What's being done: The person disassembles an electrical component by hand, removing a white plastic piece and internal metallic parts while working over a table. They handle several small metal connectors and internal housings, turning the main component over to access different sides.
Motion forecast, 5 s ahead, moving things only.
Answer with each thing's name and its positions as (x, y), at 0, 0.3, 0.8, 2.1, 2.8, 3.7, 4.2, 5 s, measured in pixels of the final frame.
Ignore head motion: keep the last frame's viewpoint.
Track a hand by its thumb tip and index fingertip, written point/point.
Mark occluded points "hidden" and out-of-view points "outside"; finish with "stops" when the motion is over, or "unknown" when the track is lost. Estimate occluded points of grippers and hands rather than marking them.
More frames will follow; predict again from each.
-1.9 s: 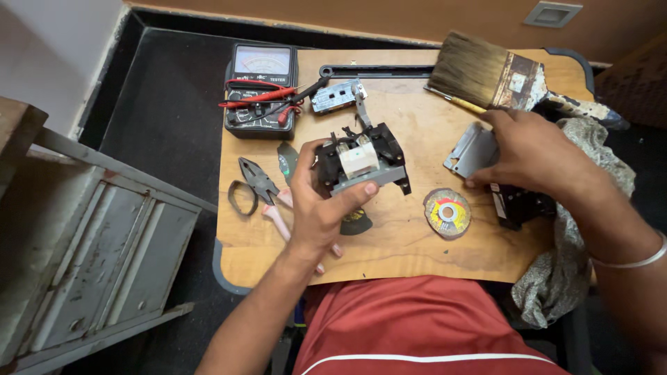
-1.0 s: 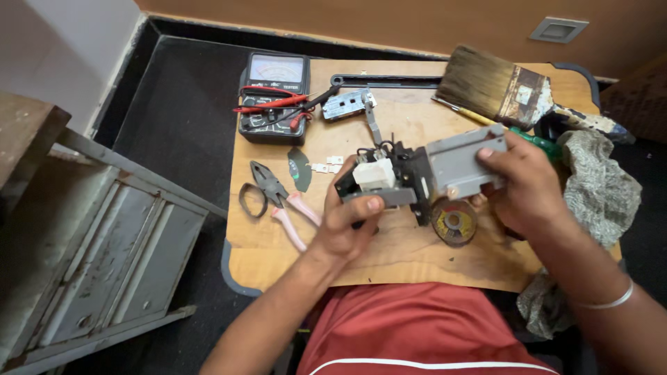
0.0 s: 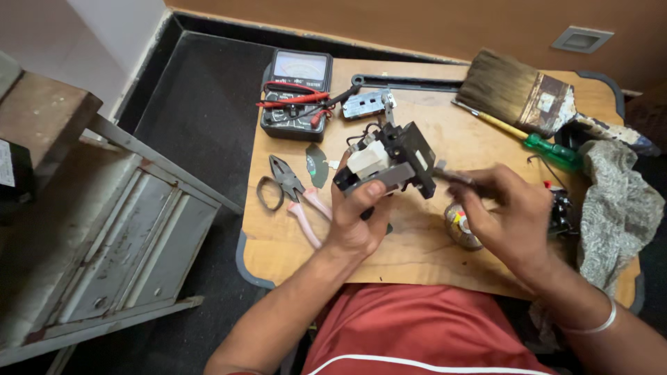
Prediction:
black contactor body with white coil: (384, 164) (387, 166) (399, 180) (399, 168) (413, 176) (430, 173) stops
grey metal mounting plate: (454, 177) (449, 184) (436, 197) (436, 192) (436, 200) (455, 190) stops
left hand: (374, 184)/(377, 142) (373, 190)/(396, 148) (387, 198)/(395, 159) (405, 191)/(383, 160) (416, 192)/(396, 167) (403, 198)/(399, 158) (418, 221)/(395, 153) (412, 197)/(411, 158)
right hand: (461, 185)/(464, 176) (455, 187)/(464, 199) (434, 216)/(424, 165) (469, 170)/(464, 174) (461, 173)/(474, 169) (483, 167)/(493, 168) (482, 170)/(493, 169) (484, 169)/(490, 175)

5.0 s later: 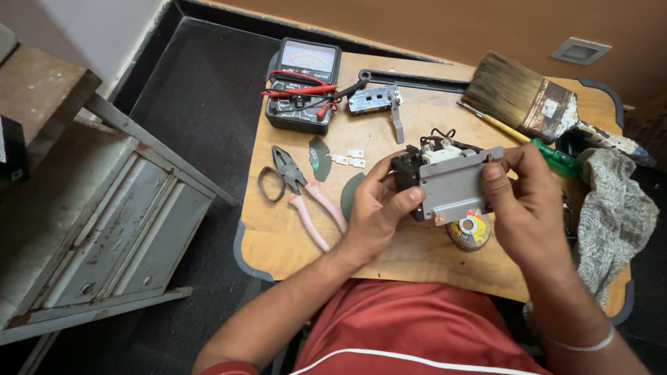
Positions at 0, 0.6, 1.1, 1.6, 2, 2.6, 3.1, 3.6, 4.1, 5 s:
black contactor body with white coil: (438, 167) (414, 167) (415, 162) (426, 162) (442, 168) (438, 178) (409, 166) (422, 164) (428, 167) (446, 194)
grey metal mounting plate: (459, 186) (483, 160) (465, 179) (454, 189) (469, 191) (463, 201) (429, 190) (432, 190) (439, 197) (449, 223)
left hand: (418, 192)/(416, 155) (402, 182)/(404, 154) (408, 185)/(394, 150) (416, 198)/(398, 152) (428, 217)/(405, 153) (431, 260)/(398, 159) (412, 199)/(394, 149) (417, 197)/(412, 154) (425, 200)/(412, 151) (449, 245)/(420, 162)
right hand: (490, 167)/(494, 174) (527, 164)/(517, 170) (458, 206)/(442, 196) (475, 193)/(431, 203) (490, 195)/(443, 201) (478, 201)/(438, 207) (485, 198)/(459, 215) (462, 189)/(453, 144) (468, 197)/(454, 144) (469, 241)/(472, 167)

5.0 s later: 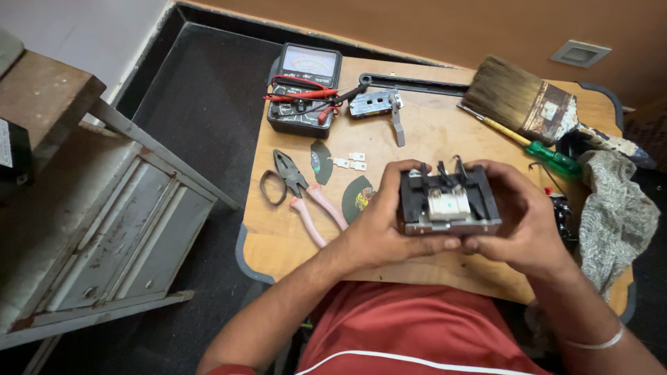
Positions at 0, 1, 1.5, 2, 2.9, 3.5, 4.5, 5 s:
black contactor body with white coil: (447, 198) (430, 240) (416, 232) (412, 227) (430, 230) stops
grey metal mounting plate: (450, 227) (424, 278) hidden hidden hidden hidden hidden hidden
black contactor cover with grey lever: (374, 103) (374, 103) (371, 105) (414, 118) (444, 187) (448, 186) (447, 195) (447, 195)
left hand: (450, 248)/(421, 166) (404, 251)/(416, 232) (399, 248)/(409, 244) (395, 239)/(405, 243) (412, 236)/(428, 235) (433, 240)/(434, 240) (423, 234)/(433, 244) (421, 238)/(433, 246)
right hand: (470, 245)/(473, 171) (461, 264)/(461, 204) (381, 123)/(382, 86) (432, 132)/(423, 102) (477, 206)/(455, 169) (481, 209)/(456, 163) (482, 215)/(458, 164) (485, 218)/(461, 169)

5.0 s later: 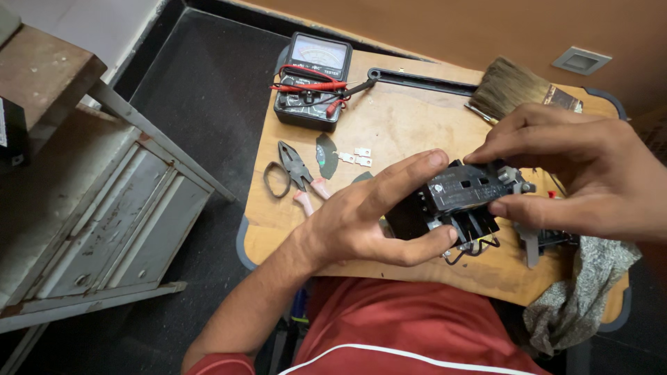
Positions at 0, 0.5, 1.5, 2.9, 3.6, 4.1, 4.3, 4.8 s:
black contactor body with white coil: (442, 220) (441, 221) (443, 224) (439, 216) (425, 210) (428, 242) (432, 246) (426, 258)
black contactor cover with grey lever: (469, 187) (470, 189) (473, 197) (457, 181) (434, 159) (440, 193) (445, 202) (443, 219)
left hand: (434, 232)/(450, 239) (433, 230)/(447, 240) (432, 232)/(450, 245) (423, 221)/(434, 219) (420, 227)/(390, 180) (425, 262)/(402, 225) (423, 255)/(403, 236) (398, 256)/(394, 249)
right hand: (499, 214)/(477, 164) (499, 212)/(478, 163) (506, 219)/(480, 170) (515, 197)/(475, 153) (469, 261)/(494, 147) (463, 264)/(507, 187) (468, 265)/(511, 201) (474, 295)/(572, 220)

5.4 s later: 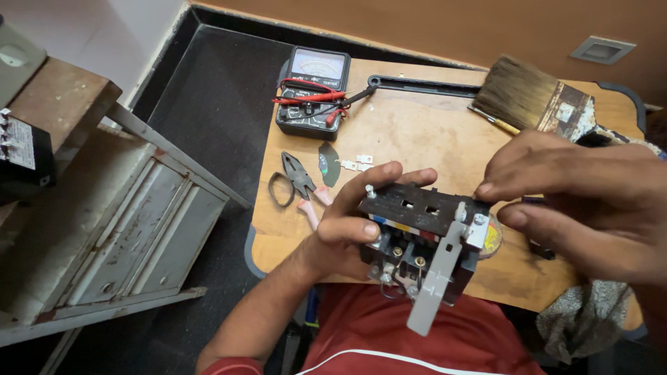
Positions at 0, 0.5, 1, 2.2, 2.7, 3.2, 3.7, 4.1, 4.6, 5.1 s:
black contactor body with white coil: (413, 258) (408, 256) (407, 255) (430, 225) (428, 225) (420, 221) stops
black contactor cover with grey lever: (423, 213) (420, 211) (420, 209) (452, 195) (460, 198) (458, 200) (462, 203) (468, 200) (479, 197) (481, 199)
left hand: (416, 286)/(379, 229) (411, 285)/(374, 225) (409, 289)/(378, 222) (406, 232)/(419, 234) (423, 249)/(435, 239) (413, 245)/(423, 250) (417, 240)/(427, 251) (413, 234)/(426, 247) (414, 238)/(429, 251) (417, 235)/(432, 250)
right hand: (515, 206)/(491, 193) (495, 211)/(486, 202) (495, 216)/(482, 204) (506, 235)/(492, 177) (472, 229)/(457, 167) (475, 231)/(454, 174) (480, 237)/(459, 178) (486, 230)/(469, 174) (489, 224)/(469, 173) (489, 221)/(471, 175)

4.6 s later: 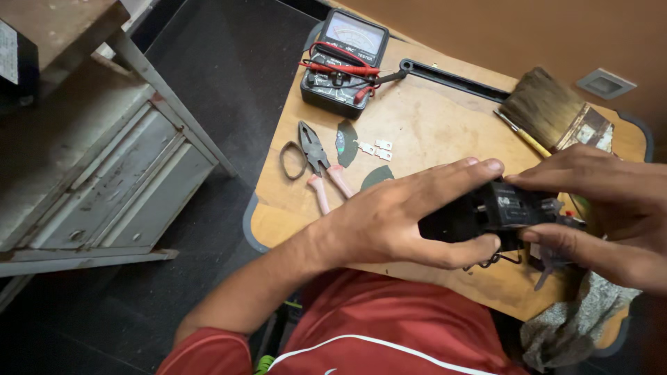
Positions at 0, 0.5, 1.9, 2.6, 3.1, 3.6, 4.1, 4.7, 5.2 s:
black contactor body with white coil: (465, 219) (466, 221) (469, 226) (470, 223) (473, 222) (478, 227) stops
left hand: (457, 234)/(482, 248) (459, 232)/(482, 248) (461, 239)/(486, 251) (459, 247)/(482, 254) (437, 235)/(483, 252) (456, 256)/(485, 257) (460, 260)/(489, 256) (462, 266)/(487, 257) (460, 276)/(487, 258)
right hand: (526, 232)/(516, 179) (526, 229)/(518, 181) (534, 240)/(521, 192) (529, 231)/(516, 185) (535, 234)/(509, 181) (533, 237)/(508, 182) (532, 241)/(511, 182) stops

